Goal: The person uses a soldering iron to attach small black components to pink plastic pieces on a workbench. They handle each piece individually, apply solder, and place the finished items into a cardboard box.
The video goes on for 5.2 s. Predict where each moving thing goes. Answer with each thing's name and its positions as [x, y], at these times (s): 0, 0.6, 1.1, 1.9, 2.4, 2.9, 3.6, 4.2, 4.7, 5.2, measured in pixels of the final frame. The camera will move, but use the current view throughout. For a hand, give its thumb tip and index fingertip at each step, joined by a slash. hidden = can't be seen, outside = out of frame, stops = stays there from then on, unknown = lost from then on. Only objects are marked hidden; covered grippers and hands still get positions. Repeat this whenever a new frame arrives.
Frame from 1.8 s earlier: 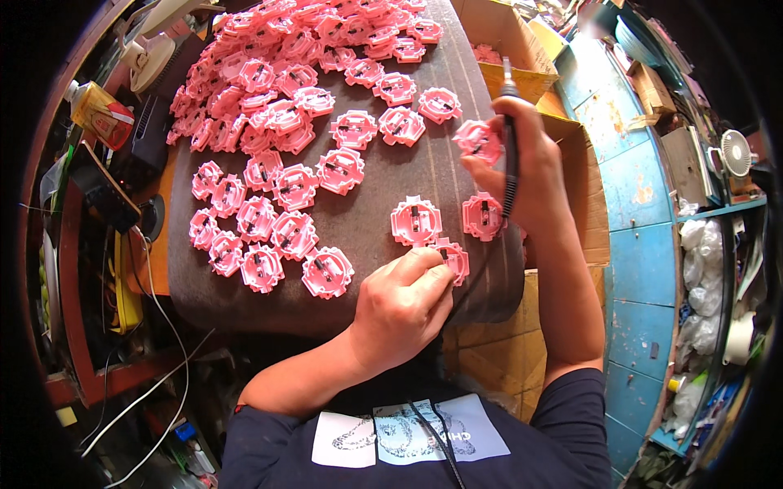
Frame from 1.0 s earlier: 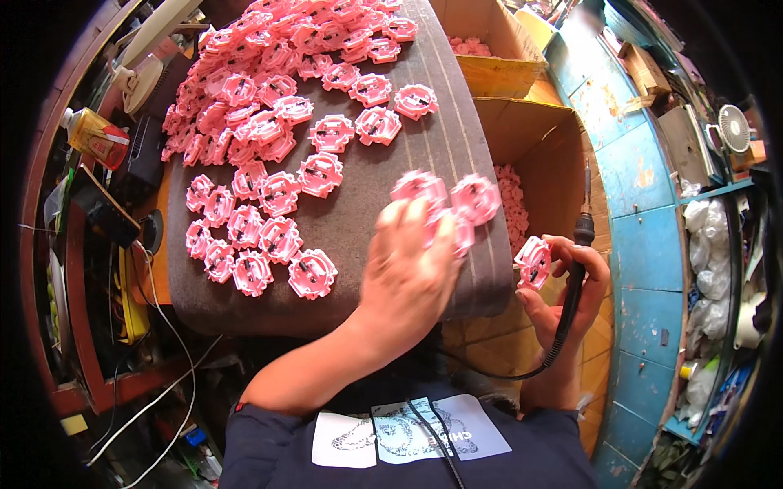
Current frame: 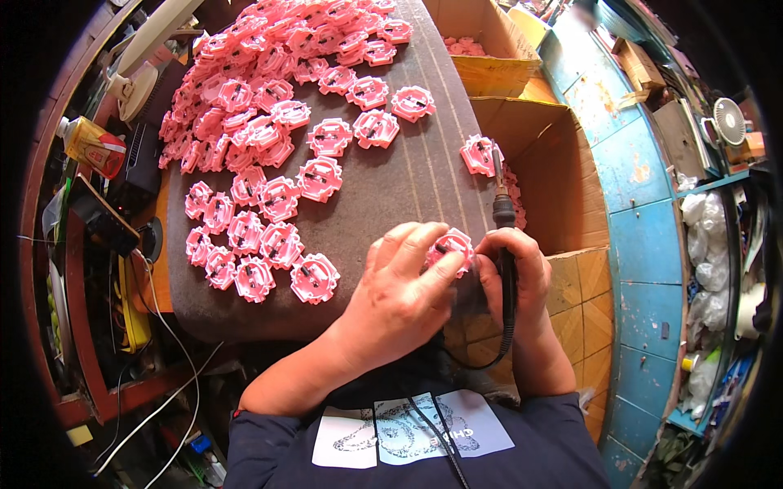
soldering iron: [504, 226] [497, 236] [489, 237] [447, 265] [406, 260] [418, 271] [407, 263] [450, 310] [435, 328] [435, 328]
pink plastic piece: [450, 252] [449, 251] [448, 251] [443, 233] stops
pink plastic piece: [314, 278] [314, 278] [314, 278] [363, 268] [371, 264] stops
left hand: [440, 289]/[462, 256] [445, 277]/[453, 257] [441, 277]/[448, 252] [369, 300]/[367, 286] [376, 300]/[380, 275] [381, 286]/[380, 273] [374, 287]/[377, 269] stops
right hand: [477, 258]/[489, 235] [469, 271]/[479, 255] [464, 271]/[472, 257] [419, 300]/[427, 286] [395, 293]/[381, 275] [391, 311]/[392, 307] [386, 302]/[381, 286] [450, 380]/[455, 312] [443, 361]/[435, 329] [445, 360]/[435, 329]

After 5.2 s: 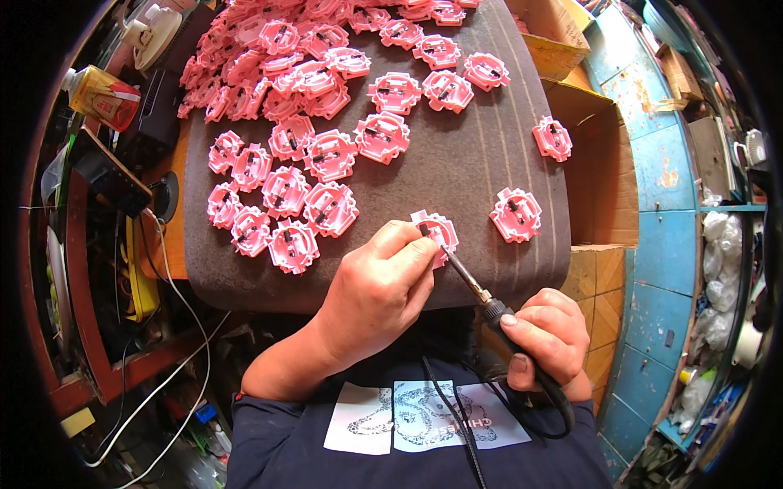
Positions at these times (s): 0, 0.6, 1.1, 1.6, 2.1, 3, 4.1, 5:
soldering iron: [499, 315] [500, 316] [503, 316] [517, 314] [561, 187] [428, 25] [595, 217] [540, 238]
pink plastic piece: [433, 237] [434, 237] [433, 236] [432, 237] [435, 237] [438, 237] [535, 139] [529, 137]
pink plastic piece: [382, 137] [382, 137] [382, 137] [382, 137] [382, 137] [382, 137] [540, 238] [484, 243]
left hand: [428, 262]/[437, 248] [430, 263]/[436, 249] [429, 266]/[434, 251] [429, 261]/[435, 248] [432, 266]/[439, 252] [441, 263]/[441, 253] [530, 154]/[534, 140] [475, 275]/[484, 257]
right hand: [503, 349]/[501, 317] [505, 348]/[502, 318] [509, 349]/[505, 316] [520, 354]/[528, 308] [501, 243]/[537, 193] [417, 91]/[405, 44] [524, 262]/[565, 232] [486, 269]/[507, 267]

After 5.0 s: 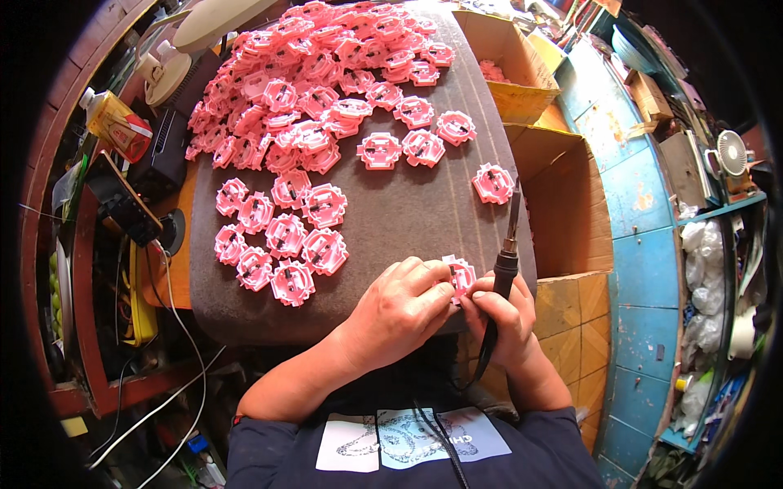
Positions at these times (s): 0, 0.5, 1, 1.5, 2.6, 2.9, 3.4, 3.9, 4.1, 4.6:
soldering iron: [505, 269] [505, 261] [513, 255] [497, 276] [499, 334] [497, 336] [491, 339] [540, 293] [512, 321] [516, 177]
left hand: [450, 306]/[457, 289] [445, 302]/[464, 282] [450, 292]/[459, 278] [446, 287]/[451, 275] stops
right hand: [461, 301]/[476, 295] [460, 296]/[478, 282] [464, 294]/[486, 279] [453, 301]/[470, 295] [495, 360]/[504, 341] [493, 359]/[501, 342] [480, 374]/[490, 348] [520, 324]/[539, 305] [506, 344]/[515, 325] [493, 220]/[491, 187]

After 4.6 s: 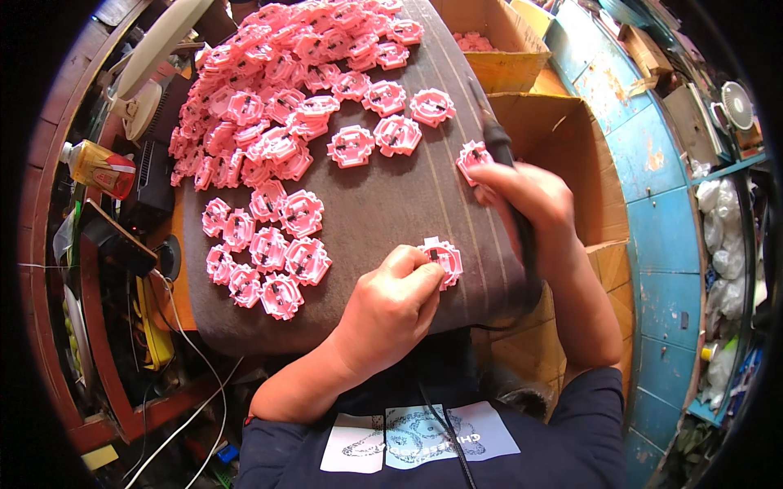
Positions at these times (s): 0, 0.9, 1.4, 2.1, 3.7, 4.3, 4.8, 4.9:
soldering iron: [502, 153] [456, 123] [436, 133] [535, 225] [490, 260] [517, 289] [490, 338] [489, 338]
pink plastic piece: [440, 262] [440, 262] [439, 263] [435, 175] stops
pink plastic piece: [396, 134] [431, 164] [426, 166] [451, 242] [434, 259] stops
left hand: [435, 283]/[443, 272] [434, 284]/[442, 273] [433, 290]/[439, 270] [429, 253]/[439, 220] [436, 286]/[440, 270] [427, 285]/[433, 275] stops
right hand: [483, 205]/[473, 170] [446, 184]/[433, 145] [443, 180]/[421, 152] [479, 276]/[499, 248] [443, 303]/[450, 289] [490, 392]/[516, 302] [488, 364]/[488, 347] [488, 364]/[487, 347]

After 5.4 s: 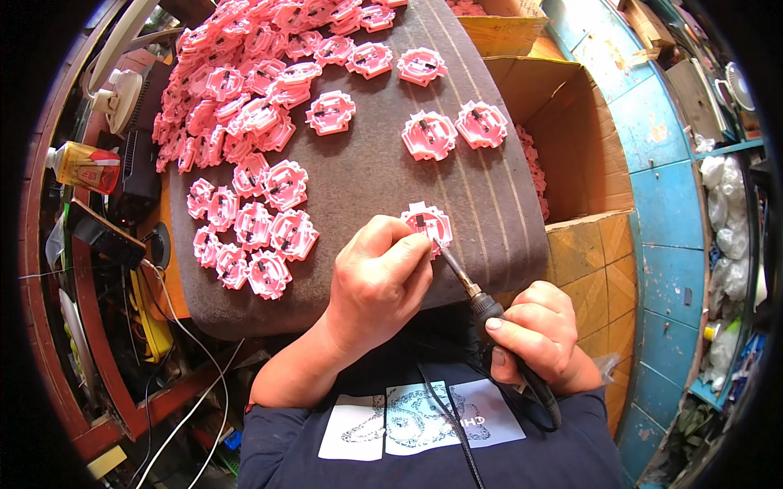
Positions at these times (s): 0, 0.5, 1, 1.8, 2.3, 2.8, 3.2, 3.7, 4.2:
soldering iron: [488, 312] [513, 290] [503, 234] [466, 198] [469, 195] [467, 195] [493, 190] [501, 208] [480, 217]
pink plastic piece: [427, 229] [429, 229] [427, 228] [428, 229] [426, 229] [427, 229] [447, 209] [478, 181] [478, 181]
pink plastic piece: [330, 112] [330, 112] [330, 112] [330, 112] [330, 112] [330, 112] [330, 112] [386, 174] [415, 232]
left hand: [426, 255]/[426, 245] [426, 254]/[426, 247] [425, 254]/[427, 246] [430, 253]/[430, 241] [428, 256]/[432, 240] [429, 254]/[433, 239] [384, 182]/[375, 159] [388, 192]/[386, 181] [416, 264]/[428, 241]
right hand: [487, 339]/[487, 322] [496, 322]/[511, 299] [472, 271]/[474, 251] [437, 257]/[435, 203] [433, 260]/[437, 205] [434, 259]/[437, 206] [459, 234]/[470, 180] [446, 255]/[467, 227] [439, 260]/[442, 241]

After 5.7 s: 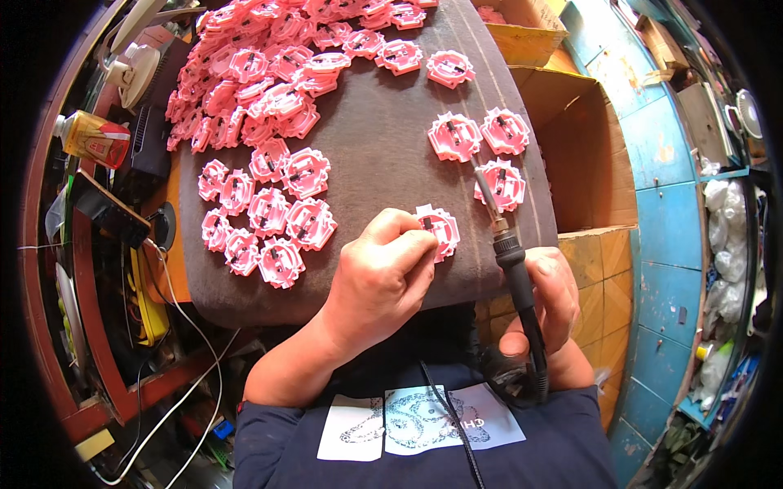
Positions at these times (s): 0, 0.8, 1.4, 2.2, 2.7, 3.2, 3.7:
soldering iron: [511, 259] [500, 313] [499, 311] [522, 248] [484, 209] stops
right hand: [486, 345]/[520, 266] [501, 337]/[504, 320] [502, 335]/[505, 319] [483, 288]/[493, 265] [438, 265]/[453, 215] stops

